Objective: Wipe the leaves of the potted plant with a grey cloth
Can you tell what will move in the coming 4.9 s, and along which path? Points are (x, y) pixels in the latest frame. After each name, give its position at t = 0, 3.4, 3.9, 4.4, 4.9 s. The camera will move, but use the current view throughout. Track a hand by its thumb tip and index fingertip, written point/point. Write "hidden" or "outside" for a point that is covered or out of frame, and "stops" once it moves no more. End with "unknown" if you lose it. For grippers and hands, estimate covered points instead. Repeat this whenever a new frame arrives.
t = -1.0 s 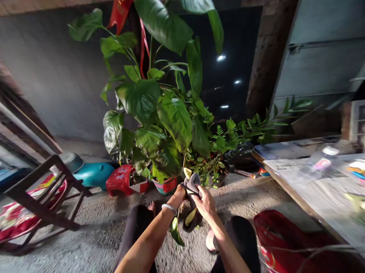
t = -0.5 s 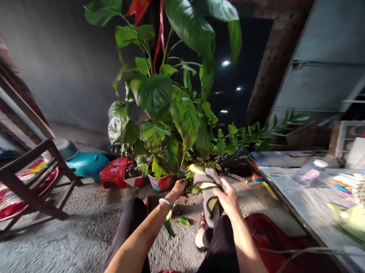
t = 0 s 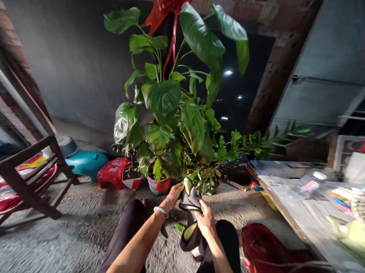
grey cloth with yellow-green lining: (191, 209) (199, 220) (192, 222) (194, 221) (197, 222)
left hand: (186, 186)/(186, 186) (191, 161)/(186, 168) (177, 138)/(177, 141) (163, 138)/(166, 140) unknown
right hand: (196, 211)/(194, 200) (208, 216)/(205, 205) (201, 221)/(195, 208) (204, 219)/(200, 206) (207, 222)/(203, 209)

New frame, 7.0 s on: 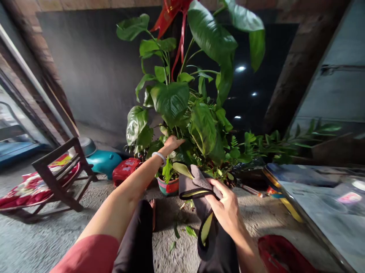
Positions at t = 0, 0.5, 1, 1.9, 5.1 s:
grey cloth with yellow-green lining: (198, 196) (180, 195) (180, 183) (181, 163) (189, 193)
left hand: (184, 141)/(179, 143) (176, 136)/(174, 137) (175, 145)/(176, 140) (174, 141)/(174, 141) unknown
right hand: (210, 191)/(203, 181) (190, 189)/(181, 179) unknown

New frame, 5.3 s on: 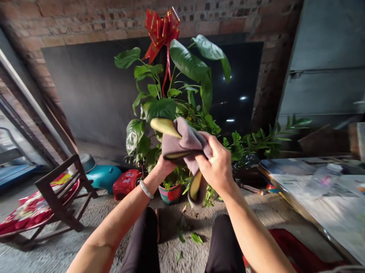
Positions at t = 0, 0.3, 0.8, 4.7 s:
grey cloth with yellow-green lining: (184, 150) (195, 189) (187, 186) (160, 173)
left hand: (174, 147)/(176, 143) (173, 146)/(178, 145) (177, 149)/(179, 150) (147, 166)/(145, 168)
right hand: (199, 153)/(194, 135) (203, 181)/(195, 167) (195, 186)/(190, 173) (159, 167)/(168, 160)

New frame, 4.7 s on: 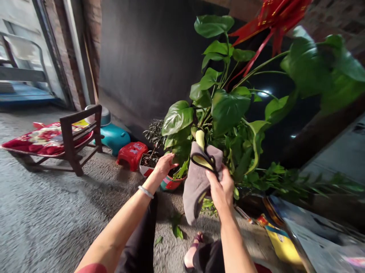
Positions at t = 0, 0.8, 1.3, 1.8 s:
grey cloth with yellow-green lining: (200, 174) (181, 176) (177, 182) (216, 160)
left hand: (177, 154)/(173, 155) (174, 151)/(172, 150) (170, 157)/(168, 158) (167, 133)/(163, 133)
right hand: (206, 170)/(209, 162) (188, 165)/(185, 158) (182, 173)/(177, 162) (223, 152)/(235, 142)

